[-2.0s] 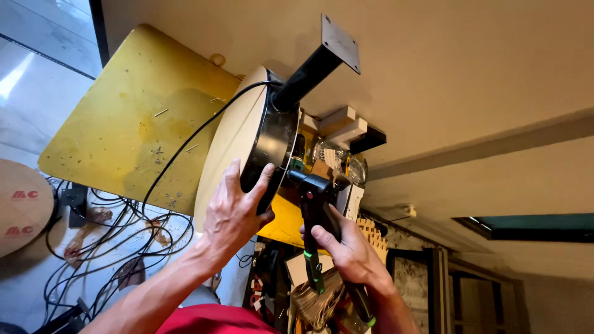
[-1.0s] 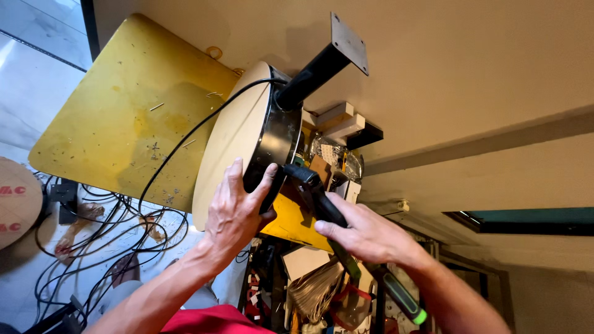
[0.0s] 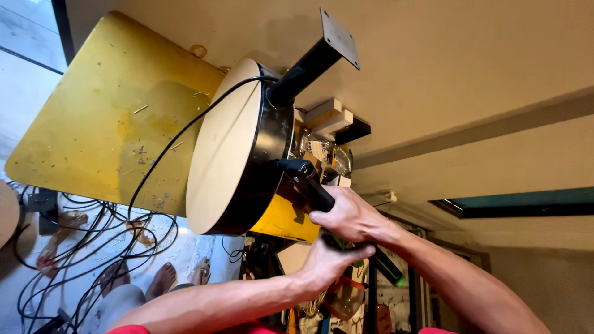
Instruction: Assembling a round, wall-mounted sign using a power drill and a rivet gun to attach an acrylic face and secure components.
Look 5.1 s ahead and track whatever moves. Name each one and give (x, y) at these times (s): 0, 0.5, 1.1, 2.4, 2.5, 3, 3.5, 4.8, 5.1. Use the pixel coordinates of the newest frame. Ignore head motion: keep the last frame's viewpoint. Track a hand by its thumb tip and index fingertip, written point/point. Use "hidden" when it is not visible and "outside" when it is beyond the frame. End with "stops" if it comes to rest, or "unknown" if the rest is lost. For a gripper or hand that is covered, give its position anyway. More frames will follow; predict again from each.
round black-rimmed sign with mounting arm and cord: (243, 148) (243, 148) (243, 148) (243, 148) (243, 148) (257, 147) (257, 143) (253, 150) (253, 150)
black and green rivet gun: (329, 210) (334, 212) (332, 213) (327, 221) (326, 223) (319, 228) (322, 220) (316, 219) (317, 218)
left hand: (373, 249)/(360, 232) (325, 232)/(327, 216) (336, 237)/(337, 222) (306, 253)/(306, 245) (294, 237)/(266, 202) (270, 219)/(260, 173) (267, 209)/(264, 167) (364, 272)/(348, 254) (362, 272)/(340, 253)
right hand: (315, 217)/(327, 211) (313, 217)/(314, 202) (314, 204)/(309, 210) (310, 226)/(307, 224) (308, 228)/(304, 226) (302, 239)/(305, 239) (308, 225)/(317, 227) (304, 222)/(316, 224) (305, 218)/(312, 222)

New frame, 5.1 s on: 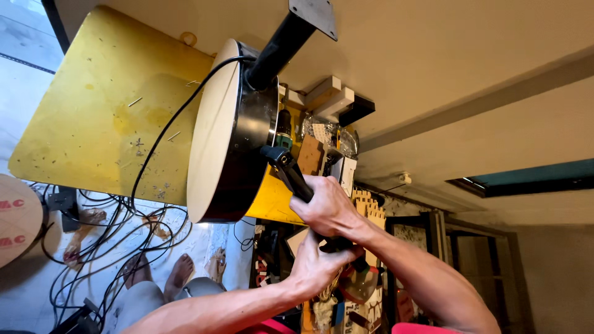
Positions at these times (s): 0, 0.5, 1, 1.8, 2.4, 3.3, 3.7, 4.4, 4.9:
round black-rimmed sign with mounting arm and cord: (235, 132) (241, 124) (244, 125) (250, 132) (248, 133) (243, 138) (213, 136) (190, 150) (232, 135)
black and green rivet gun: (311, 199) (359, 203) (318, 219) (279, 193) (286, 178) (273, 183) stops
left hand: (357, 251)/(337, 234) (269, 188)/(253, 155) (255, 187)/(251, 150) (260, 200)/(233, 168) (261, 208)/(228, 181) (200, 148)/(169, 108) (136, 103)/(141, 98) (179, 194)/(140, 134) (247, 169)/(212, 171)
right hand: (295, 199)/(303, 204) (344, 206)/(351, 214) (312, 200)/(309, 202) (266, 187)/(276, 187) (271, 171)/(279, 172) (235, 142)/(279, 99) (227, 143)/(243, 72) (243, 150)/(196, 105) (233, 107)/(242, 92)

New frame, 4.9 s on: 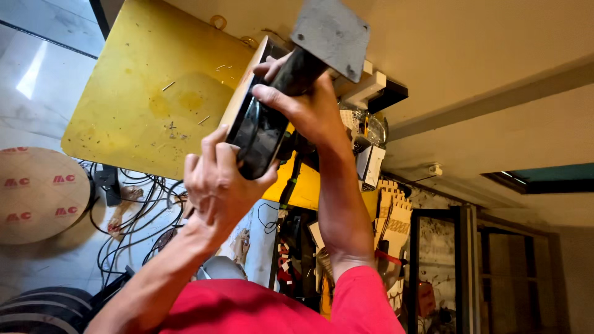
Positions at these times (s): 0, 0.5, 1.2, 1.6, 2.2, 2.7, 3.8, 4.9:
round black-rimmed sign with mounting arm and cord: (255, 121) (261, 116) (263, 113) (259, 111) (260, 105) (258, 105) (260, 101) (256, 95)
left hand: (270, 155)/(235, 156) (282, 164)/(251, 154) (255, 141)/(249, 139) (239, 117)/(221, 136) (279, 168)/(262, 139) (264, 155)/(252, 132) (271, 96)/(232, 66) (283, 106)/(239, 75)
right hand: (256, 92)/(265, 76) (273, 88)/(279, 70) (275, 77)/(280, 58) (268, 67)/(269, 50) (263, 63)/(273, 38) (262, 63)/(270, 41) (280, 1)/(282, 13) (315, 43)/(323, 33)

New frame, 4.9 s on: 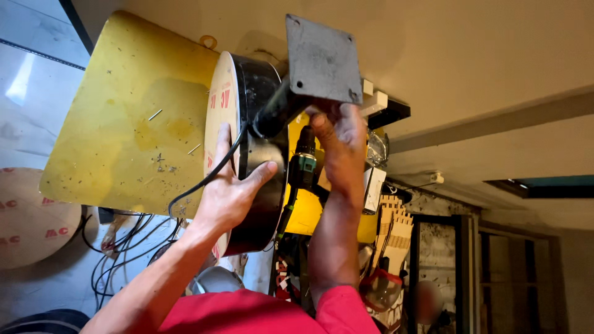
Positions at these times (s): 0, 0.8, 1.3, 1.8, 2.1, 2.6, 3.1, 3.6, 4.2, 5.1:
round black-rimmed sign with mounting arm and cord: (249, 150) (247, 149) (244, 155) (248, 156) (256, 158) (254, 161) (245, 167) (240, 167) (235, 166) (228, 165)
teal and black cordless drill: (303, 163) (303, 163) (303, 163) (303, 163) (303, 163) (303, 163) (305, 164) (415, 203) (343, 237) (275, 211)
left hand: (278, 165)/(230, 125) (270, 162)/(226, 119) (273, 166)/(229, 123) (283, 176)/(232, 125) (278, 177)/(231, 129) (273, 185)/(230, 136) (273, 185)/(228, 136) (275, 179)/(231, 131) (270, 183)/(232, 132) (269, 179)/(230, 134)
right hand: (313, 111)/(323, 88) (300, 144)/(296, 128) (298, 159)/(288, 150) (273, 151)/(288, 118) (278, 168)/(293, 128) (334, 176)/(330, 170) (305, 184)/(316, 168) (393, 195)/(413, 170) (393, 257)/(372, 214) (348, 225)/(336, 198)

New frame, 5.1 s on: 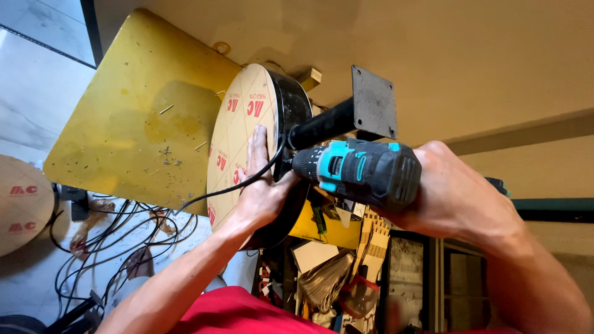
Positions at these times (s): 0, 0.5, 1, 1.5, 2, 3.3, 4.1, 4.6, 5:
teal and black cordless drill: (357, 171) (351, 162) (348, 157) (341, 157) (341, 159) (339, 164) (339, 166) (337, 168) (337, 170)
right hand: (377, 204)/(366, 183) (388, 207)/(389, 200) (389, 206)/(390, 201) (381, 203)/(395, 195) (389, 202)/(396, 194) (389, 210)/(395, 199) (389, 202)/(394, 200) (378, 203)/(388, 201) (380, 201)/(392, 205)

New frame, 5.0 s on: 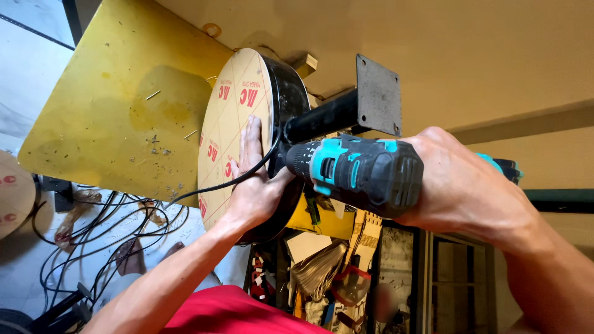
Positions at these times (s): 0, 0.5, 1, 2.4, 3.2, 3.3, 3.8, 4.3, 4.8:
round black-rimmed sign with mounting arm and cord: (253, 145) (253, 145) (252, 144) (253, 146) (266, 147) (269, 148) (272, 153) (273, 149) (277, 155)
teal and black cordless drill: (355, 172) (357, 174) (357, 174) (335, 175) (424, 187) (392, 180) (324, 163) (317, 164) (326, 168)
right hand: (382, 196)/(396, 201) (380, 200)/(386, 200) (377, 198)/(374, 190) (369, 195)/(378, 195) (347, 179)/(348, 189) (326, 179)/(326, 186) (270, 167)/(283, 159) (269, 177)/(279, 162) (335, 183)/(331, 174)

